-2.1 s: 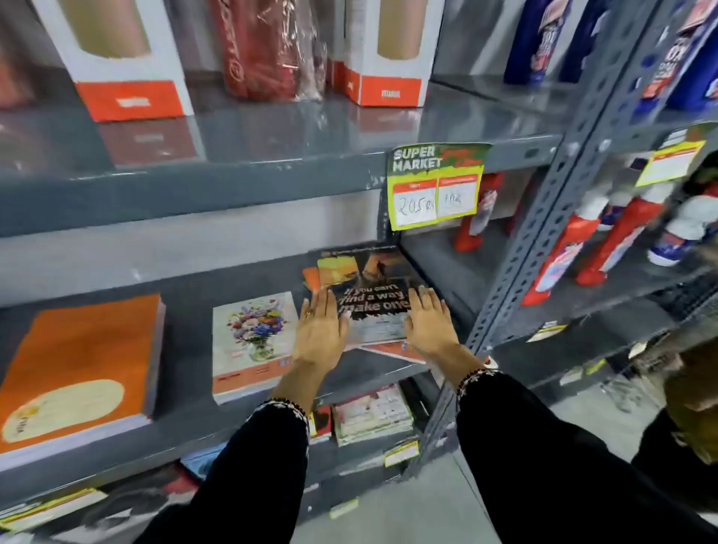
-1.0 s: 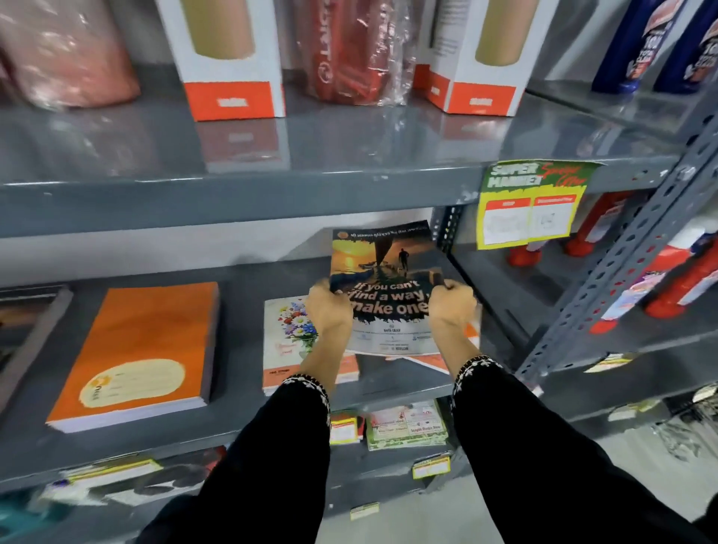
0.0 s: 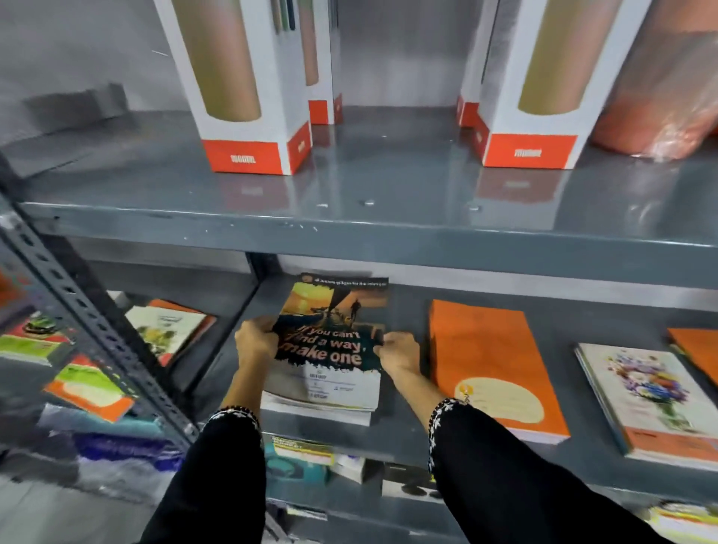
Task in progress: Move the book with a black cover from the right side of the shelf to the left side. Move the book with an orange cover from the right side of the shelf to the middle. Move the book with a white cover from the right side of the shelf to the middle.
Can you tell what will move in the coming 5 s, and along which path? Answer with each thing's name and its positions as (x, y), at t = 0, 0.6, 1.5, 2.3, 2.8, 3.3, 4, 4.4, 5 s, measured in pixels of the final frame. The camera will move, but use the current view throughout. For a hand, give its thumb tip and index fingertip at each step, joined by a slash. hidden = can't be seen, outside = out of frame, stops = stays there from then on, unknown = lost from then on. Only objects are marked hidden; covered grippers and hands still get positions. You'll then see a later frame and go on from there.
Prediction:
black book with sunset cover: (330, 339) (710, 399) stops
orange book with oval label: (700, 350) (700, 350) outside (609, 350) (501, 361) (486, 359) stops
white book with flower bouquet cover: outside outside outside outside outside outside outside (672, 380) (622, 391)
left hand: (268, 340)/(275, 328) (433, 320)/(431, 310) outside (544, 351)/(537, 344) (453, 371)/(453, 354) (713, 379)/(695, 354) outside (637, 372)/(618, 377) (703, 382)/(701, 383)
right hand: (379, 351)/(378, 353) (515, 321)/(504, 312) outside (663, 367)/(647, 365) (549, 369)/(556, 383) outside outside outside outside

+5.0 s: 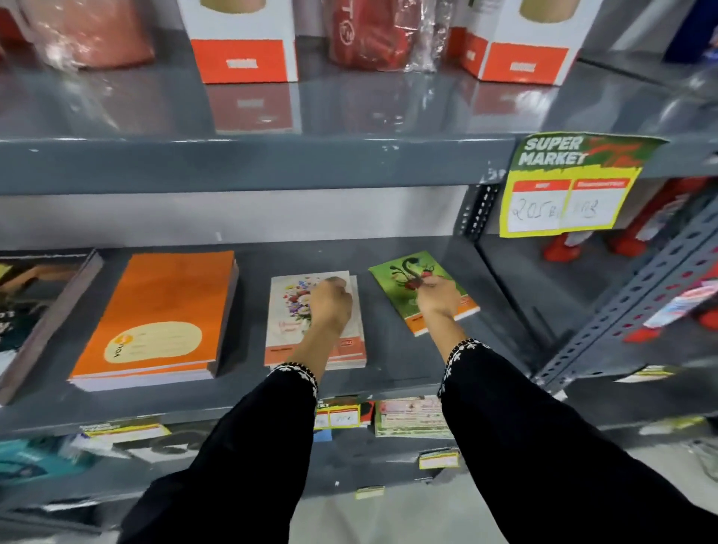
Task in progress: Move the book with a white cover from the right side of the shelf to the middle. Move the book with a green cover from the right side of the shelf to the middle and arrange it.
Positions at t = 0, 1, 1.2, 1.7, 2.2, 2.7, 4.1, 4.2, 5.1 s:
green Coffee book: (420, 287) (412, 290) (368, 280) (316, 312) stops
left hand: (337, 297)/(345, 298) (389, 290)/(390, 293) (339, 290)/(343, 292) (268, 317)/(280, 323) (263, 327)/(267, 328) (272, 325)/(260, 334) (274, 326)/(268, 330) (274, 326)/(269, 331) (277, 366)/(281, 342)
right hand: (431, 291)/(422, 285) (459, 304)/(459, 307) (412, 305)/(409, 306) (339, 329)/(353, 335) (357, 331)/(356, 330) (355, 328)/(361, 324) (360, 330)/(365, 330) (360, 330)/(365, 330) (355, 363)/(355, 336)

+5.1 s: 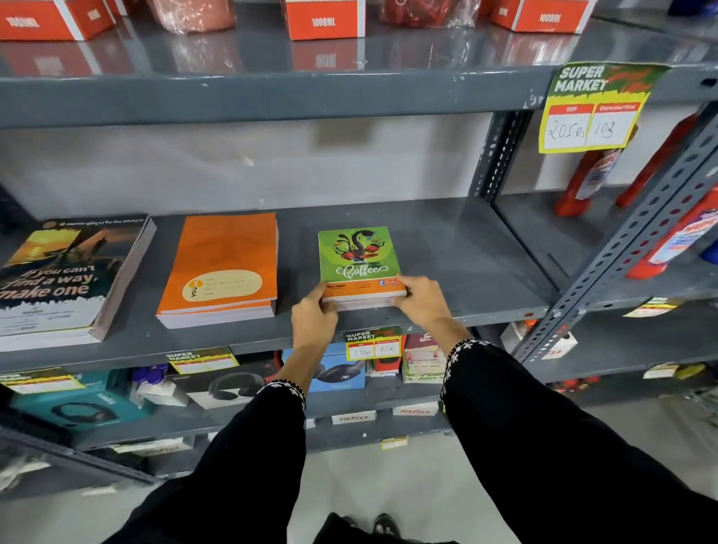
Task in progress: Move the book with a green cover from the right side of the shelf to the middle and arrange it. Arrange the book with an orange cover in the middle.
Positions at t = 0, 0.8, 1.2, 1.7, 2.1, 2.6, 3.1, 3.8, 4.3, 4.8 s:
left hand: (331, 301)/(331, 283) (322, 302)/(324, 286) (326, 301)/(326, 287) (324, 300)/(325, 287) (328, 298)/(326, 289) (327, 298)/(327, 289) (324, 298)/(325, 287) (324, 302)/(327, 284) (205, 301)/(206, 275) (146, 315)/(173, 297)
right hand: (396, 298)/(393, 278) (398, 293)/(394, 278) (395, 295)/(393, 279) (398, 295)/(396, 279) (396, 295)/(399, 282) (398, 295)/(400, 286) (399, 296)/(401, 283) (402, 291)/(398, 275) (279, 299)/(278, 273) (265, 309)/(261, 293)

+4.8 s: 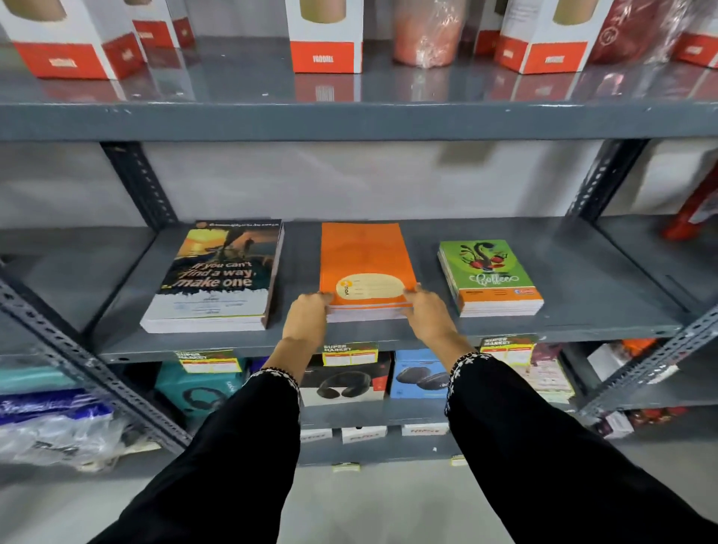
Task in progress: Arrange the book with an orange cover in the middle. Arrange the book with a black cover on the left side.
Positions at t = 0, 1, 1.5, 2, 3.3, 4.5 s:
orange book with oval label: (366, 264) (365, 264) (365, 264) (365, 262) (344, 266) (344, 266)
left hand: (313, 307)/(330, 293) (322, 311)/(326, 295) (319, 311)/(325, 300) (309, 309)/(312, 294) (110, 332)/(134, 327) (122, 329)/(148, 320)
right hand: (414, 309)/(405, 295) (426, 308)/(411, 294) (430, 311)/(412, 293) (407, 311)/(401, 286) (260, 315)/(259, 313) (264, 314)/(258, 305)

